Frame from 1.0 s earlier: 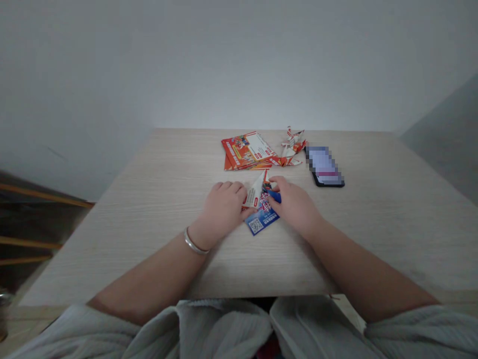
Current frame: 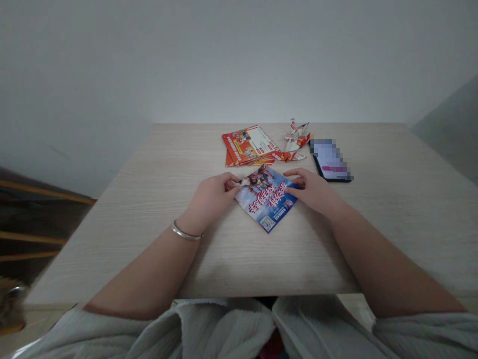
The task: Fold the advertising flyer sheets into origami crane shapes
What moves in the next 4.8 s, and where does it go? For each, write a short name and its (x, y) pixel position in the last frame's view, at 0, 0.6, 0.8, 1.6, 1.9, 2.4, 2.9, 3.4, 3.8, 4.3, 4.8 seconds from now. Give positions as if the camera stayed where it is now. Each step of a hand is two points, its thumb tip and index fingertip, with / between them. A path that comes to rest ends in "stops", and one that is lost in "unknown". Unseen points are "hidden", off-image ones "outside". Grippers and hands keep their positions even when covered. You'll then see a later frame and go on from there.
blue and red square flyer sheet: (266, 196) (262, 194) (262, 196) (263, 200) (264, 200) (261, 197) (258, 183) (256, 184) (255, 182) (256, 181) (253, 178)
left hand: (240, 188)/(239, 186) (232, 185)/(242, 183) (234, 187)/(248, 186) (258, 200)/(257, 186) (257, 211)/(254, 185) (235, 190)/(241, 174) (263, 223)/(265, 194) (253, 217)/(261, 198) (254, 205)/(256, 206) (244, 193)/(244, 193) (243, 193)/(247, 188)
right hand: (286, 191)/(282, 179) (286, 188)/(281, 190) (286, 189)/(276, 190) (284, 201)/(267, 197) (288, 199)/(280, 198) (292, 191)/(288, 194) (290, 191)/(287, 187) (273, 203)/(267, 193) (275, 202)/(271, 203) (276, 197)/(273, 199) (272, 194)/(258, 192)

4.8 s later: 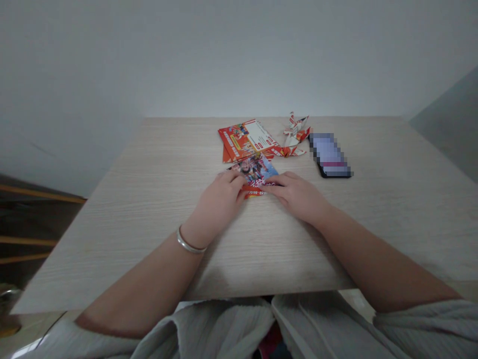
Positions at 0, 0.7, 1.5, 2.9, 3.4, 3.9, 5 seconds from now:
left hand: (244, 191)/(248, 186) (246, 204)/(249, 190) (243, 202)/(248, 188) (253, 204)/(255, 186) (256, 208)/(256, 185) (257, 208)/(261, 188) (258, 208)/(262, 188)
right hand: (274, 192)/(260, 189) (271, 192)/(260, 186) (271, 193)/(262, 190) (277, 194)/(268, 196) (278, 192)/(270, 193) (278, 193)/(273, 194) (290, 195)/(285, 199)

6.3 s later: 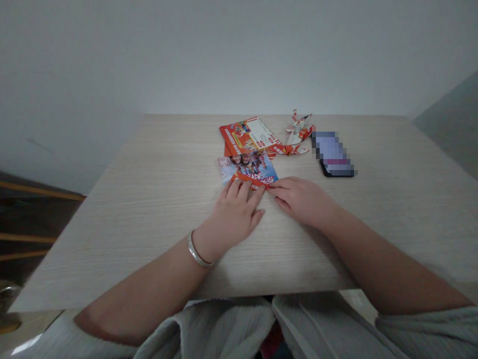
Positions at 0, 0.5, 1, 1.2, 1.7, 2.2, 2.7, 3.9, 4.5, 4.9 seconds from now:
left hand: (263, 211)/(263, 186) (262, 211)/(265, 189) (245, 197)/(245, 195) (238, 192)/(232, 199) (234, 186)/(221, 189) (255, 195)/(259, 190) (257, 195)/(254, 195) (247, 186)/(245, 189) (255, 195)/(254, 197) (248, 192)/(247, 194)
right hand: (276, 197)/(268, 193) (275, 198)/(270, 196) (273, 196)/(269, 196) (272, 196)/(269, 196) (274, 196)/(271, 197) (273, 192)/(269, 193) (270, 191)/(266, 192) (283, 184)/(281, 180) (266, 197)/(263, 199) (278, 195)/(275, 195)

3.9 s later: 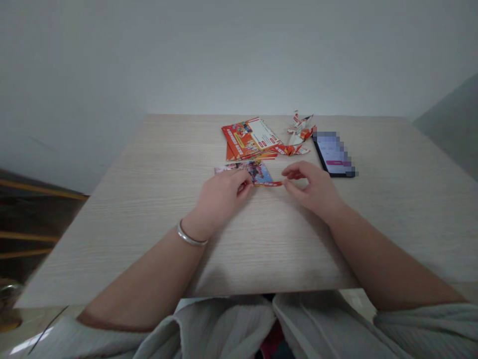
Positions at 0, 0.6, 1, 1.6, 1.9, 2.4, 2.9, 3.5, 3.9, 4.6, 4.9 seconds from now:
blue and red square flyer sheet: (250, 174) (248, 172) (254, 175) (263, 174) (268, 169) (261, 169) (262, 184) (265, 184) (276, 181) (279, 185) (279, 186)
left hand: (250, 184)/(248, 187) (258, 193)/(256, 194) (251, 190)/(250, 192) (243, 187)/(246, 188) (229, 183)/(231, 185) (250, 186)/(250, 181) (248, 194)/(254, 182) (249, 193)/(255, 177) (258, 196)/(260, 193) (263, 212)/(274, 200) (262, 214)/(278, 204)
right hand: (286, 182)/(283, 178) (268, 195)/(266, 196) (281, 193)/(277, 193) (293, 191)/(290, 191) (297, 190)/(297, 191) (272, 201)/(264, 195) (281, 192)/(270, 188) (276, 201)/(270, 199) (279, 196)/(281, 199) (281, 196)/(281, 198) (283, 205)/(283, 205)

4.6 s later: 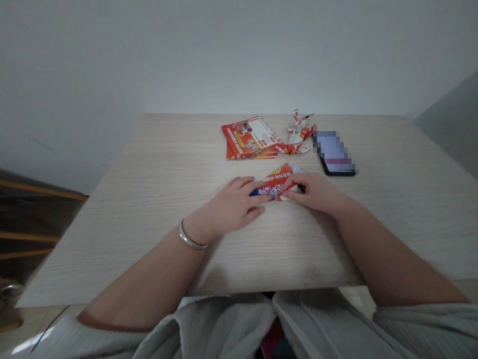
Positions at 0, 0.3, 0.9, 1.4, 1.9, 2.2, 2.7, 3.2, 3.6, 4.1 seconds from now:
left hand: (263, 211)/(274, 199) (262, 213)/(278, 203) (262, 202)/(271, 191) (263, 209)/(266, 193) (263, 209)/(266, 192) (264, 210)/(265, 192) (265, 211)/(265, 192) (260, 211)/(264, 194) (261, 215)/(268, 195) (259, 216)/(263, 197)
right hand: (281, 195)/(281, 197) (283, 204)/(283, 204) (286, 186)/(298, 192) (290, 184)/(299, 188) (292, 185)/(301, 189) (294, 186)/(304, 192) (290, 183)/(286, 180) (272, 194)/(272, 188) (274, 186)/(277, 185) (272, 187)/(274, 189)

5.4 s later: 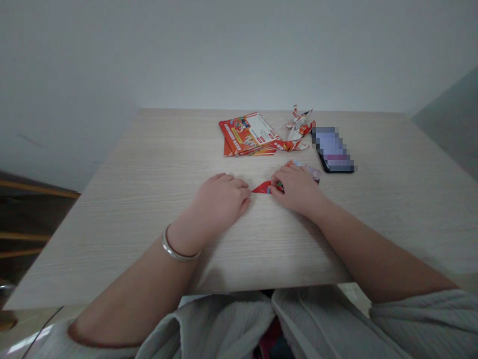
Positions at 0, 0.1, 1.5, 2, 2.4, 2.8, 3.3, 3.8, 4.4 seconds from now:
blue and red square flyer sheet: (273, 183) (272, 183) (276, 178) (274, 179) (274, 177) (276, 174) (277, 174) (280, 173) (279, 170)
left hand: (250, 198)/(246, 198) (248, 195)/(248, 193) (263, 207)/(266, 191) (251, 204)/(250, 198) (258, 202)/(263, 189) (259, 206)/(257, 193) (265, 206)/(266, 189) (272, 215)/(272, 188) (269, 207)/(268, 187)
right hand: (271, 186)/(273, 187) (271, 185)/(273, 187) (268, 183)/(270, 183) (269, 183)/(271, 184) (266, 182)/(268, 183) (278, 178)/(285, 171) (285, 176)/(285, 169) (290, 174)/(289, 171) (280, 191)/(273, 196)

